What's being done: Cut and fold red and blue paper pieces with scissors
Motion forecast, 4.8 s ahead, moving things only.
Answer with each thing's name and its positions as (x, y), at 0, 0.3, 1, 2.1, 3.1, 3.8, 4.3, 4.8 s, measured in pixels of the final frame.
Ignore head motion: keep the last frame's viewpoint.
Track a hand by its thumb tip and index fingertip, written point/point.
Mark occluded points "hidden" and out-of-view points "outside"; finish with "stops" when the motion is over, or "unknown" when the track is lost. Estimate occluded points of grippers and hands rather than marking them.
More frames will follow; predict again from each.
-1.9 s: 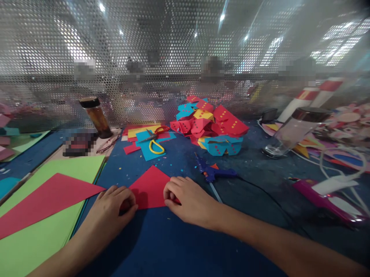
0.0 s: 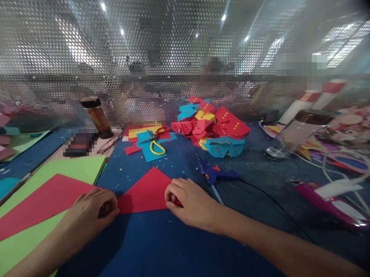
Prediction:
left hand: (115, 206)/(114, 212) (115, 206)/(112, 211) (114, 207)/(111, 214) (110, 209)/(106, 214) (103, 210)/(98, 215) (95, 210)/(91, 215) unknown

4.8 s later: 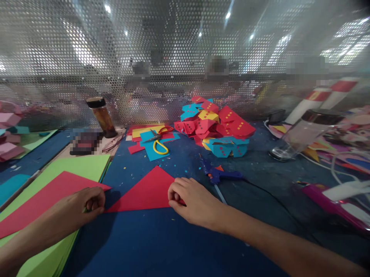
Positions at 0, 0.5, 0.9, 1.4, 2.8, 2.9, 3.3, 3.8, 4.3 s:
left hand: (102, 204)/(100, 208) (142, 209)/(151, 214) (143, 207)/(150, 211) (143, 207)/(151, 210) (145, 208)/(151, 209) (145, 208)/(152, 209) (146, 208)/(152, 209) (147, 205)/(151, 210) (146, 200)/(148, 207)
right hand: (174, 201)/(174, 202) (175, 202)/(173, 202) (183, 202)/(176, 202) (195, 195)/(186, 198) (181, 208)/(180, 206) (182, 207)/(182, 209) (187, 206)/(185, 210) (180, 204)/(180, 208) (172, 207)/(176, 206)

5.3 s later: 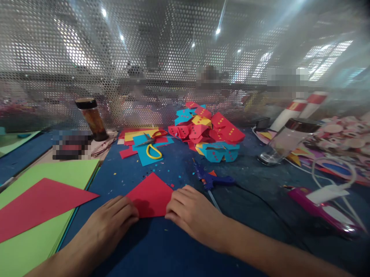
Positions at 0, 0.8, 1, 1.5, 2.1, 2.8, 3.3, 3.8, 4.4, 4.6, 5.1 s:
left hand: (136, 214)/(137, 221) (134, 211)/(130, 218) (134, 210)/(129, 217) (134, 210)/(127, 217) (134, 210)/(127, 215) (131, 209)/(125, 215) (131, 209)/(124, 214) (132, 209)/(122, 215) (131, 208)/(122, 214) (131, 209)/(122, 214) (128, 210)/(119, 214)
right hand: (167, 215)/(170, 215) (167, 214)/(175, 213) (167, 213)/(176, 213) (168, 212)/(176, 212) (170, 210)/(178, 212) (171, 210)/(179, 212) (173, 209)/(179, 211) (176, 208)/(183, 211) (178, 209)/(184, 209) (179, 209)/(185, 210) (181, 209)/(186, 211)

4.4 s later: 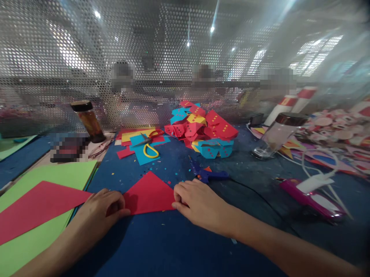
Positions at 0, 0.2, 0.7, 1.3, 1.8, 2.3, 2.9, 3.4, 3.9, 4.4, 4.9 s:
left hand: (130, 206)/(121, 212) (129, 206)/(121, 212) (126, 207)/(118, 212) (120, 208)/(116, 211) (117, 209)/(113, 212) (115, 210)/(110, 212) (115, 210)/(109, 212) (115, 210)/(107, 212) (114, 210)/(115, 211) (114, 208)/(117, 216) (116, 213)/(124, 221)
right hand: (175, 204)/(180, 204) (176, 204)/(182, 205) (177, 204)/(183, 205) (180, 204)/(186, 205) (183, 203)/(188, 204) (185, 203)/(191, 205) (190, 203)/(196, 207) stops

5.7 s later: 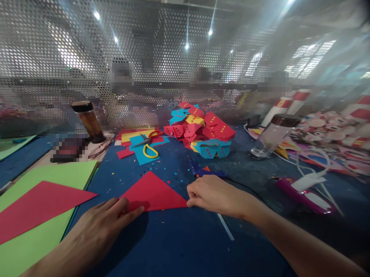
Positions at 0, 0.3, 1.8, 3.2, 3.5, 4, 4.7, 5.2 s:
left hand: (120, 217)/(144, 208) (121, 216)/(145, 208) (123, 220)/(147, 210) (134, 224)/(151, 211) (134, 225)/(149, 214) (136, 224)/(151, 209) stops
right hand: (189, 202)/(198, 205) (191, 203)/(199, 205) (153, 207)/(156, 208) (159, 206)/(158, 209) (162, 206)/(161, 208) (172, 204)/(170, 208) (191, 204)/(189, 206) (199, 204)/(197, 207)

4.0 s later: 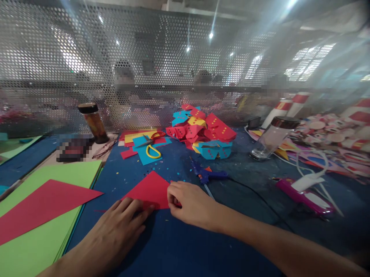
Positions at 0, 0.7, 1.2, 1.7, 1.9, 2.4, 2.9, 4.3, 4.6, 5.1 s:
left hand: (140, 222)/(155, 208) (140, 222)/(156, 208) (140, 222)/(156, 208) (141, 223)/(156, 208) (141, 222)/(156, 208) (143, 213)/(154, 211) (148, 207)/(153, 211) (127, 208)/(129, 215) (120, 208)/(122, 215) (112, 211)/(115, 216)
right hand: (175, 203)/(174, 206) (194, 203)/(192, 205) (201, 203)/(200, 206) (206, 201)/(205, 206) (202, 197)/(202, 203) (167, 207)/(168, 207) stops

